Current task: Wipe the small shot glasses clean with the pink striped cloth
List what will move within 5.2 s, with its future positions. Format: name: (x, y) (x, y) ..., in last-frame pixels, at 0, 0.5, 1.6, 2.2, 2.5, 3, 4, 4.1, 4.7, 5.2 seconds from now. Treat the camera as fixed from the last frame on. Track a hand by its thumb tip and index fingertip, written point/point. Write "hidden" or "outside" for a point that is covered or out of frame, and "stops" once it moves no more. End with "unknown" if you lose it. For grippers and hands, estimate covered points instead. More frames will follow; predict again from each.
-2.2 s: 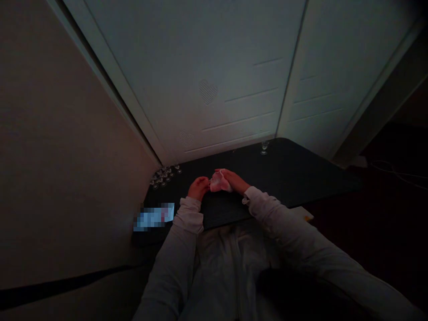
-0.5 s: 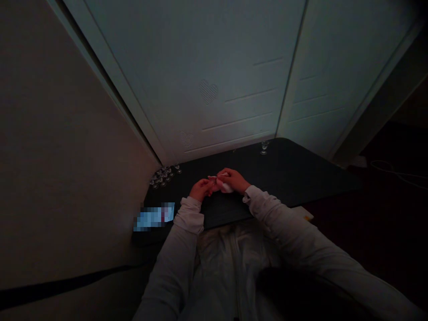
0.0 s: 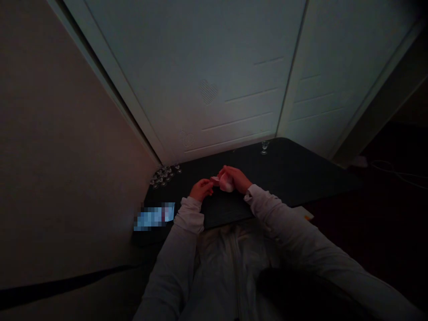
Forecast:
right hand: (226, 168)/(221, 172) (226, 172)/(222, 167) (219, 176)/(220, 181) (220, 176)/(221, 180) (222, 173)/(221, 178) (219, 177)/(218, 178) (217, 178)/(219, 182) (217, 178)/(219, 182) (219, 184)/(216, 178) (218, 182)/(216, 179)

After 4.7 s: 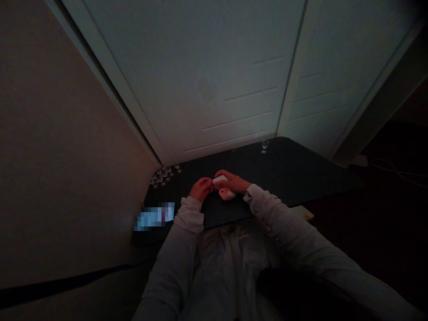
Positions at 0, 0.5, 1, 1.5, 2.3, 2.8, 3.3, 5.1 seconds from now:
right hand: (218, 184)/(216, 178) (218, 182)/(216, 179) (217, 178)/(218, 179) (219, 174)/(220, 181) (217, 180)/(219, 180) unknown

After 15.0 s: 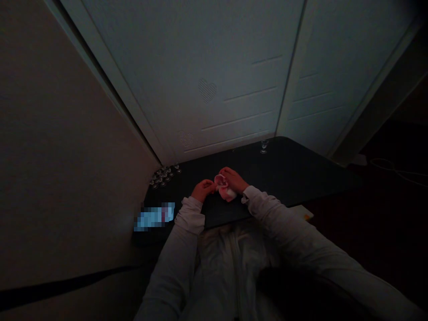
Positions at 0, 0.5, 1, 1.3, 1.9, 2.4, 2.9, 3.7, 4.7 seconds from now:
left hand: (216, 186)/(214, 185) (216, 185)/(213, 185) (216, 186)/(214, 185) (215, 185)/(214, 185) (216, 185)/(214, 185) (215, 185)/(213, 184) (215, 185)/(213, 184) (213, 183)/(212, 183) (207, 179)/(208, 181)
right hand: (222, 173)/(220, 175) (218, 181)/(217, 176) (221, 178)/(217, 177) (223, 176)/(219, 174) (219, 182)/(217, 175) (218, 183)/(216, 176) (224, 176)/(220, 174) (216, 181)/(216, 178) (221, 178)/(217, 174)

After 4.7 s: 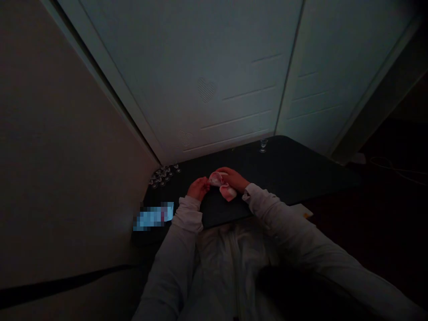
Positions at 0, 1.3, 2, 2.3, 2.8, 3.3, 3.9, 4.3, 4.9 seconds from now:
pink striped cloth: (223, 185) (223, 187) (223, 190) (223, 190) (223, 190) (219, 182) (212, 172) (213, 173) (216, 172)
right hand: (220, 177)/(216, 173) (220, 174)/(217, 176) (215, 182)/(215, 180) (216, 181)/(213, 180) (217, 178)/(216, 180) (219, 178)/(217, 169) (221, 176)/(213, 172) (218, 178)/(213, 174) (214, 187)/(211, 179)

